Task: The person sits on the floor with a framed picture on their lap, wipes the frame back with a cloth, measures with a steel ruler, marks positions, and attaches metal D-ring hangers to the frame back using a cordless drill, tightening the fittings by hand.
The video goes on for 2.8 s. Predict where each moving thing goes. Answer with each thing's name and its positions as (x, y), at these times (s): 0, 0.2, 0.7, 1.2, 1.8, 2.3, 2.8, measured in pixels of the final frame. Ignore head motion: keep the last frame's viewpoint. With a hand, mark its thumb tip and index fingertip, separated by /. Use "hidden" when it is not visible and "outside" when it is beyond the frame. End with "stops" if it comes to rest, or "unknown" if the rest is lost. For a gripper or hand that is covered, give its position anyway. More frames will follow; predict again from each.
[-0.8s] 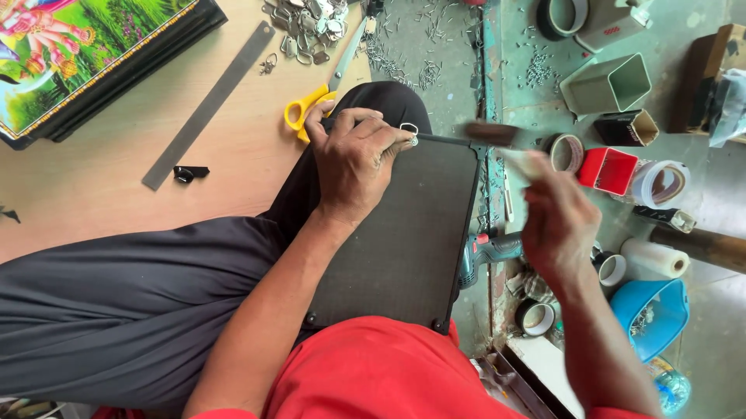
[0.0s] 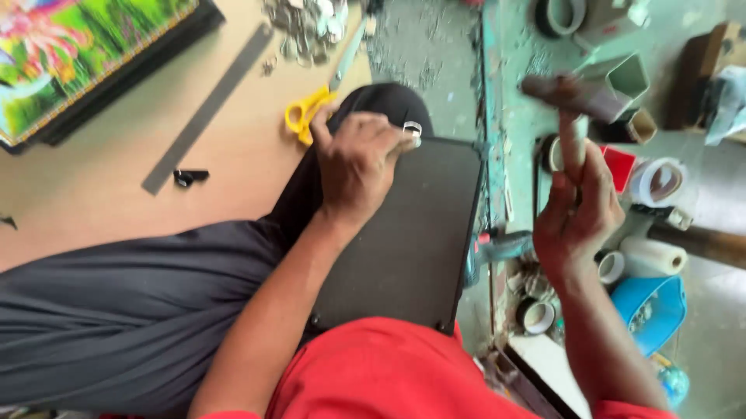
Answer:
wooden-handled hammer: (571, 134) (503, 140) (487, 186) (487, 186) hidden hidden hidden
long thin nail: hidden (381, 141) (213, 124) (228, 122) (248, 118) stops
small metal tack: hidden hidden hidden (535, 86) (422, 142) hidden hidden
left hand: (409, 137)/(407, 134) (405, 130)/(399, 129) (235, 114)/(234, 113) (236, 97)/(222, 86) (393, 165)/(390, 124) (393, 166)/(394, 125) (395, 174)/(391, 123)
right hand: (560, 167)/(564, 146) (507, 164)/(514, 144) (528, 93)/(536, 88) (544, 69)/(551, 73) (429, 146)/(431, 141) (405, 148)/(407, 137) (462, 136)/(464, 120)

